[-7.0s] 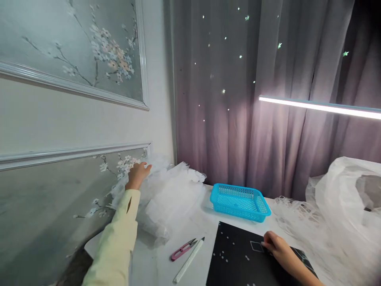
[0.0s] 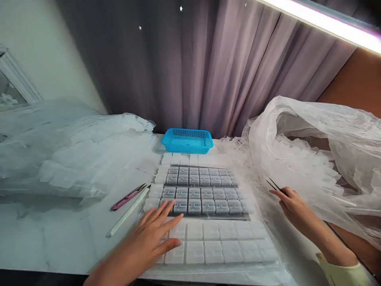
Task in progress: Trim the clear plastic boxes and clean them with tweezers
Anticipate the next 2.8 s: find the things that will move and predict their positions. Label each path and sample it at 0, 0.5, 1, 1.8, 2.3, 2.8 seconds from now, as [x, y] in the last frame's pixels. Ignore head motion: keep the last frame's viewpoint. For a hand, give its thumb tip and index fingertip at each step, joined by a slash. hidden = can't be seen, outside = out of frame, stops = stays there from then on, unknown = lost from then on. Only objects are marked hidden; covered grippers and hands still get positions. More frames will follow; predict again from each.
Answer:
sheet of clear plastic boxes: [199, 207] [197, 206] [195, 200] [192, 196] [193, 204] [194, 200]
black tweezers: [277, 188] [238, 165] [228, 153] [221, 152] [229, 154] [226, 150]
blue plastic basket: [187, 141] [187, 141] [187, 141] [174, 136] stops
left hand: [174, 245]/[181, 217] [181, 161]/[180, 156] [180, 158]/[178, 153] [172, 147]/[171, 142] [162, 163]/[159, 159] [167, 154]/[165, 152]
right hand: [280, 200]/[267, 194] [231, 174]/[231, 172] [218, 163]/[219, 159] [213, 162]/[215, 159] [220, 164]/[224, 161] [218, 159]/[220, 155]

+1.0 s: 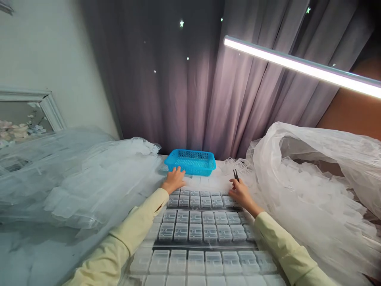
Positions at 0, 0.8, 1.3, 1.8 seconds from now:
black tweezers: [236, 177] [228, 177] [237, 179] [234, 174]
blue plastic basket: [190, 162] [181, 158] stops
left hand: [186, 181]/[184, 175] [179, 168]/[178, 164] [168, 186]/[165, 182] [174, 175]/[172, 173]

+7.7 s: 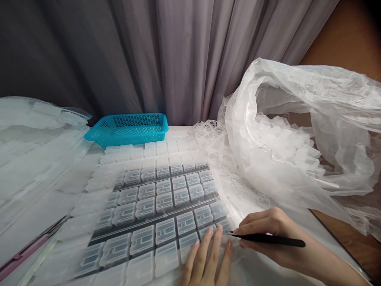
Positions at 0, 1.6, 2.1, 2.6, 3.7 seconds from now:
black tweezers: [268, 239] [264, 219] [266, 238] [269, 261] [246, 266]
left hand: [238, 278]/[230, 241] outside/[229, 244] unknown
right hand: [239, 241]/[237, 255] [241, 221]/[254, 236] unknown

